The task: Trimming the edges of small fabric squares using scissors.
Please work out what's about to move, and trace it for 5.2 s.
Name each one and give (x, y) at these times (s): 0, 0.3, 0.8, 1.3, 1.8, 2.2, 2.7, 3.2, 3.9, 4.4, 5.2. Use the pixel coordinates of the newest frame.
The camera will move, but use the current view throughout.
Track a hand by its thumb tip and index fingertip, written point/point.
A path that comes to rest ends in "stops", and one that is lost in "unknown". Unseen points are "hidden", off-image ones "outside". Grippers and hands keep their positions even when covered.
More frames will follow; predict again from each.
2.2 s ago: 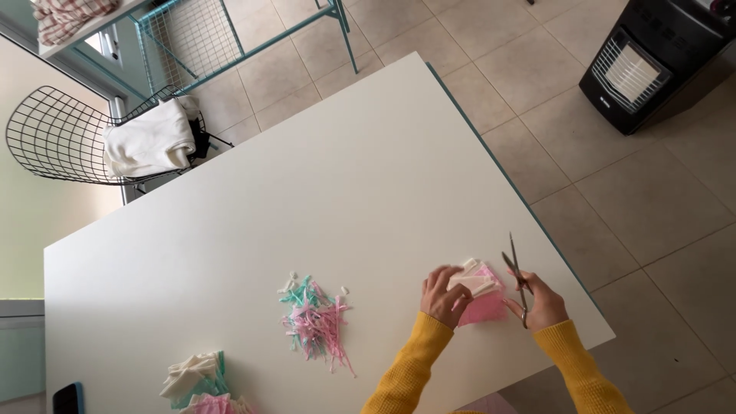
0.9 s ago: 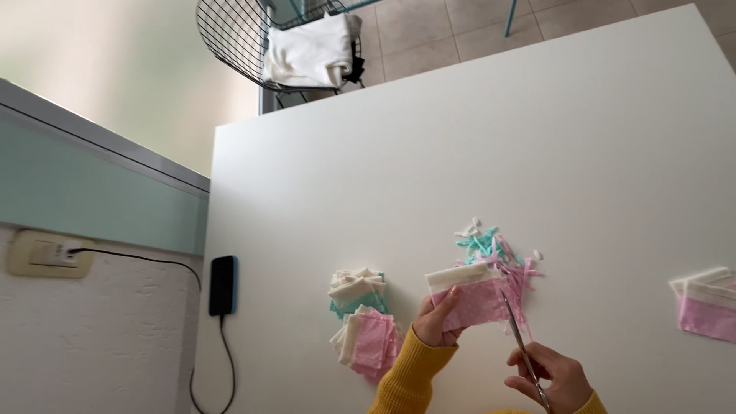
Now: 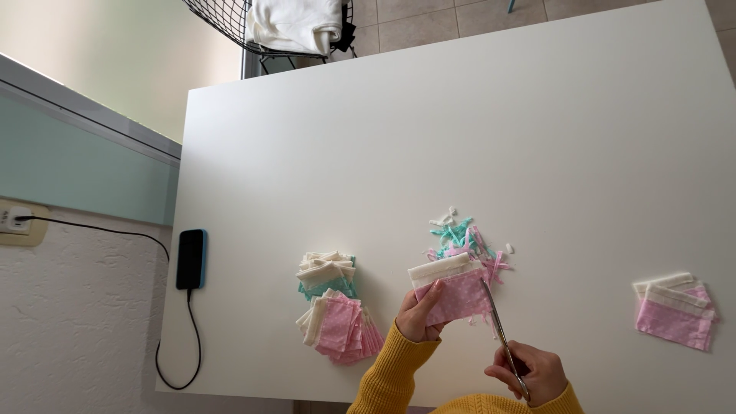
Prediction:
metal scissors: (504, 342) (499, 329) (494, 326) (508, 284) (503, 273) (482, 342) (485, 340) (486, 338) (489, 325) (494, 319) (492, 318)
pink fabric square with cream hem: (450, 290) (455, 300) (453, 299) (449, 294) (434, 288) (436, 277) (438, 279) (441, 280) (453, 292) (460, 300) (393, 311)
left hand: (435, 285)/(447, 280) (440, 294)/(450, 292) (441, 308)/(449, 297) (434, 293)/(446, 283) (427, 299)/(439, 288) (420, 287)/(431, 270) (424, 289)/(437, 273) (426, 289)/(438, 273) (436, 299)/(449, 288) (443, 305)/(459, 298) (384, 312)/(388, 304)
right hand: (486, 368)/(500, 362) (484, 359)/(494, 347) (475, 349)/(488, 347) (485, 311)/(482, 301) (479, 310)/(482, 297) (464, 376)/(474, 355) (465, 366)/(480, 353) (469, 366)/(482, 358) (469, 354)/(481, 345) (473, 345)/(482, 317) (482, 338)/(483, 344)

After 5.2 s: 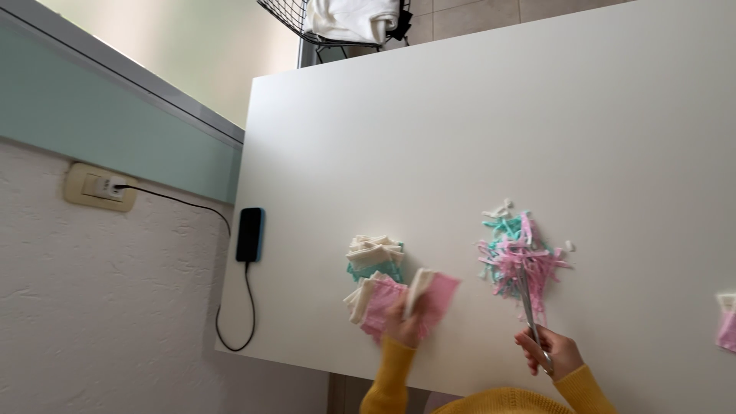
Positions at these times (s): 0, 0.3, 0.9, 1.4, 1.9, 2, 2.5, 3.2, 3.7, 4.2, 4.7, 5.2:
metal scissors: (530, 316) (529, 326) (632, 368) (726, 394) outside outside (584, 309) (523, 347) (532, 346) (534, 345) (532, 338) (530, 330)
pink fabric square with cream hem: (429, 300) (382, 306) (363, 303) stops
pink fabric square with cream hem: (727, 328) (727, 328) (727, 328) (716, 325) outside outside (536, 331) (475, 283) (488, 285) (490, 287) (493, 292) (495, 298)
left hand: (420, 301)/(424, 293) (372, 311)/(360, 296) (627, 301)/(629, 286) (629, 299)/(627, 283) (674, 347)/(670, 337) (675, 352)/(676, 335) (515, 322)/(527, 302) (456, 276)/(468, 271) (464, 278)/(477, 273) (465, 279)/(475, 274) (469, 284)/(481, 278) (472, 294)/(481, 292)
right hand: (519, 336)/(519, 342) (515, 342)/(517, 351) (607, 375)/(606, 380) (692, 398)/(690, 404) (715, 385)/outside (682, 379)/(718, 375) (537, 331)/(557, 320) (506, 380)/(514, 358) (511, 373)/(522, 356) (514, 369)/(531, 364) (512, 367)/(523, 354) (508, 354)/(525, 350)

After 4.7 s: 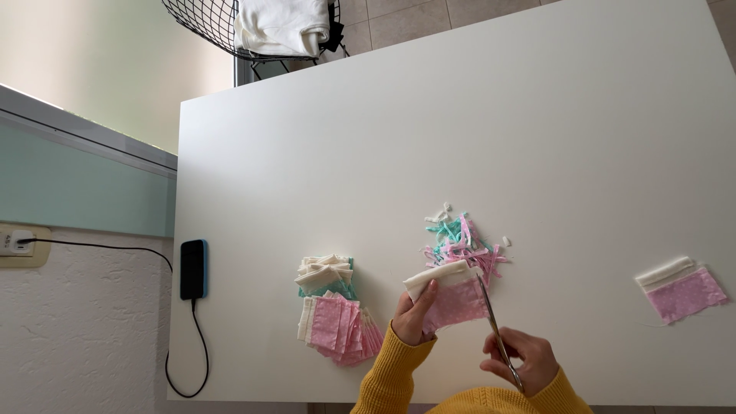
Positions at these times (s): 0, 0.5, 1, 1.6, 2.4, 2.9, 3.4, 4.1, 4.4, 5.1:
metal scissors: (497, 331) (494, 324) (495, 323) (473, 262) (496, 339) (498, 342) (496, 336) (495, 330) (496, 326) (494, 306)
pink fabric square with cream hem: (446, 296) (450, 301) (446, 300) (455, 320) (436, 294) (438, 296) (444, 303) (452, 309) (460, 317) (424, 305)
left hand: (430, 286)/(442, 279) (434, 296)/(443, 292) (430, 292)/(441, 286) (434, 317)/(448, 302) (412, 291)/(426, 281) (414, 293)/(426, 282) (419, 299)/(433, 288) (428, 305)/(441, 299) (434, 311)/(449, 301) (407, 304)/(416, 297)
right hand: (481, 363)/(490, 348) (475, 351)/(492, 344) (478, 347)/(486, 345) (468, 290)/(471, 283) (485, 378)/(491, 358) (487, 374)/(500, 366) (486, 377)/(496, 361) (480, 362)/(492, 353) (481, 360)/(489, 342) (485, 327)/(484, 324)

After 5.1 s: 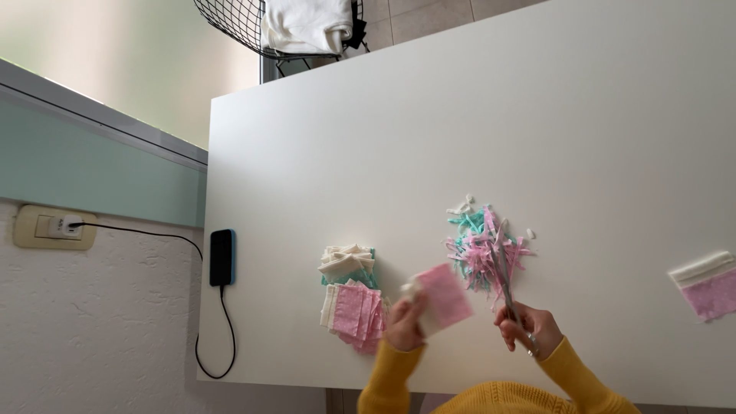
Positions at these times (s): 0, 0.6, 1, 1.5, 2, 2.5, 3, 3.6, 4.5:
metal scissors: (509, 301) (569, 314) (662, 355) (726, 348) (608, 262) (523, 335) (519, 326) (519, 323) (519, 312)
pink fabric square with cream hem: (438, 299) (361, 312) stops
pink fabric square with cream hem: (706, 286) (706, 286) (706, 286) (682, 288) (566, 302) (445, 267) (464, 267) (467, 263) (480, 273)
left hand: (421, 298)/(431, 291) (371, 276)/(354, 264) (616, 280)/(606, 252) (622, 293)/(609, 282) (525, 310)/(512, 270) (430, 264)/(441, 257) (440, 268)/(452, 258) (440, 270)/(453, 258) (453, 279)/(466, 265)
right hand: (500, 321)/(499, 319) (552, 331)/(544, 328) (629, 370)/(626, 365) (680, 350)/(688, 349) (563, 292)/(584, 282) (525, 384)/(524, 363) (506, 360)/(513, 342) (507, 355)/(517, 344) (502, 343)/(513, 335)

